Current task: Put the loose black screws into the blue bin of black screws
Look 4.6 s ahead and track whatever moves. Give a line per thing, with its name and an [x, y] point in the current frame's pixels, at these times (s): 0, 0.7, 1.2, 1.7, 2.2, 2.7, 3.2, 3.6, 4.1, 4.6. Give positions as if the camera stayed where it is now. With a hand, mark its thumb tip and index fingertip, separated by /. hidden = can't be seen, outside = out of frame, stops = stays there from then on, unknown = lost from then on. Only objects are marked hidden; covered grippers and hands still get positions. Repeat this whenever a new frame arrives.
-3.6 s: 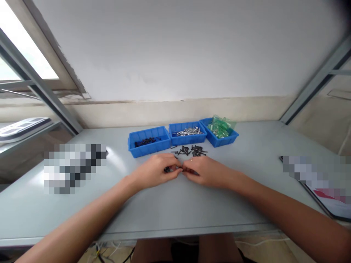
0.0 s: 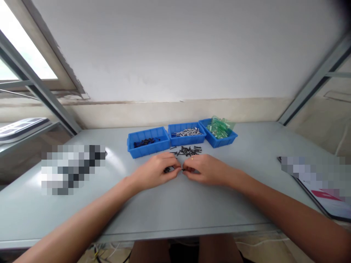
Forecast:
black screw: [182, 169] [183, 166] [183, 166] [172, 152] hidden hidden hidden hidden hidden hidden
black screw: hidden hidden hidden hidden hidden [193, 155] [180, 165] [181, 160] [181, 162] [182, 168]
left hand: [179, 169]/[179, 172] [178, 168]/[179, 171] [179, 170]/[179, 173] [172, 155]/[172, 156] [165, 149]/[168, 141] [172, 160]/[178, 157] [176, 166]/[178, 168] [174, 164]/[177, 166] [174, 164]/[176, 166] [179, 169]/[179, 169]
right hand: [187, 174]/[188, 175] [189, 169]/[188, 170] [189, 169]/[186, 168] [191, 156]/[189, 153] [198, 159]/[197, 160] [199, 154]/[196, 157] [185, 169]/[181, 169] [186, 164]/[182, 161] [185, 167]/[184, 166] [186, 172]/[187, 173]

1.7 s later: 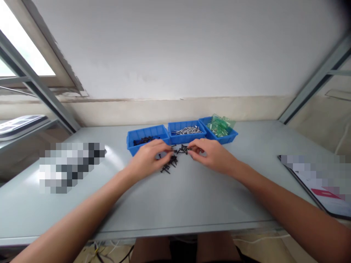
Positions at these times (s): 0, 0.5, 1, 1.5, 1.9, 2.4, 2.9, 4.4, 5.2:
black screw: hidden hidden [193, 154] [180, 164] [181, 159] [180, 161] [182, 167] stops
left hand: [171, 153]/[172, 155] [164, 147]/[168, 140] [172, 159]/[177, 156] [176, 165]/[178, 167] [174, 163]/[177, 165] [174, 163]/[176, 164] [179, 168]/[179, 168] [177, 166]/[177, 169] [179, 169]/[178, 173]
right hand: [191, 155]/[189, 152] [197, 158]/[196, 159] [199, 153]/[196, 156] [184, 168]/[180, 168] [186, 163]/[182, 160] [185, 166]/[183, 165] [185, 171]/[187, 172] [186, 167]/[184, 165] [185, 167]/[182, 167]

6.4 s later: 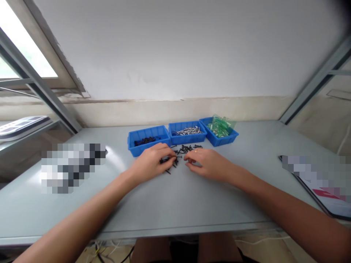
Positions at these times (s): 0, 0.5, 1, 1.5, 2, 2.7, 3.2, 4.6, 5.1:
left hand: [173, 159]/[176, 160] [168, 151]/[171, 145] [172, 160]/[176, 158] [177, 163]/[181, 159] [179, 163]/[178, 164] [179, 166]/[178, 170] stops
right hand: [190, 165]/[187, 164] [200, 158]/[199, 160] [195, 159]/[193, 163] [189, 162]/[188, 163] [187, 163]/[185, 161] [186, 165]/[184, 165] stops

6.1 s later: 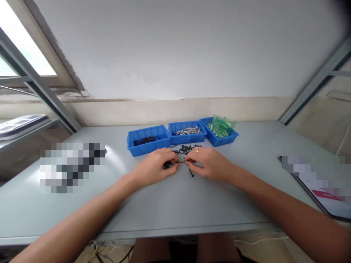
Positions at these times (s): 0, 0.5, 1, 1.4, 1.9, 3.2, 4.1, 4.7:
black screw: [191, 173] [191, 173] [191, 173] [191, 173] [181, 176] [178, 166] [178, 162] [178, 161]
left hand: [178, 166]/[178, 168] [178, 164]/[179, 165] [178, 166]/[179, 168] [169, 152]/[168, 153] [166, 149]/[170, 144] [178, 170]/[179, 170] [176, 163]/[178, 163] [178, 164]/[180, 165]
right hand: [189, 165]/[188, 167] [188, 163]/[186, 165] [189, 166]/[190, 169] [190, 162]/[186, 159] [187, 173]/[185, 176] [187, 165]/[184, 167] [188, 163]/[185, 166] [188, 162]/[184, 163]

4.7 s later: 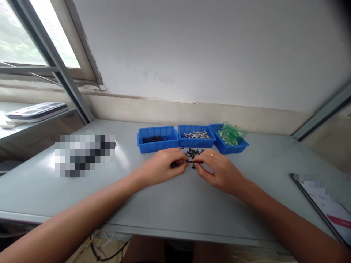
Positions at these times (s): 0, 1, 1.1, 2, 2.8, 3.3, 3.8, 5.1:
left hand: [186, 165]/[187, 166] [190, 169]/[190, 170] [189, 166]/[189, 166] [179, 154]/[182, 149] [183, 167]/[187, 169] [189, 171]/[188, 176] [184, 169]/[186, 172] [184, 170]/[186, 171]
right hand: [198, 165]/[193, 165] [197, 169]/[192, 168] [198, 166]/[193, 165] [196, 168]/[193, 172] [192, 174]/[190, 172] [194, 169]/[191, 168] [192, 172]/[193, 173] [193, 170]/[191, 169]

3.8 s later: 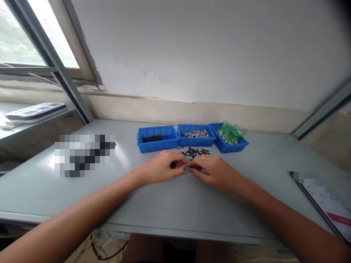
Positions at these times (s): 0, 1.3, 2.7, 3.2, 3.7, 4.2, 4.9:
right hand: [193, 171]/[193, 172] [193, 169]/[191, 168] [194, 168]/[192, 166] [197, 165]/[192, 163] [194, 167]/[192, 167] [193, 173]/[189, 170] [193, 169]/[190, 168]

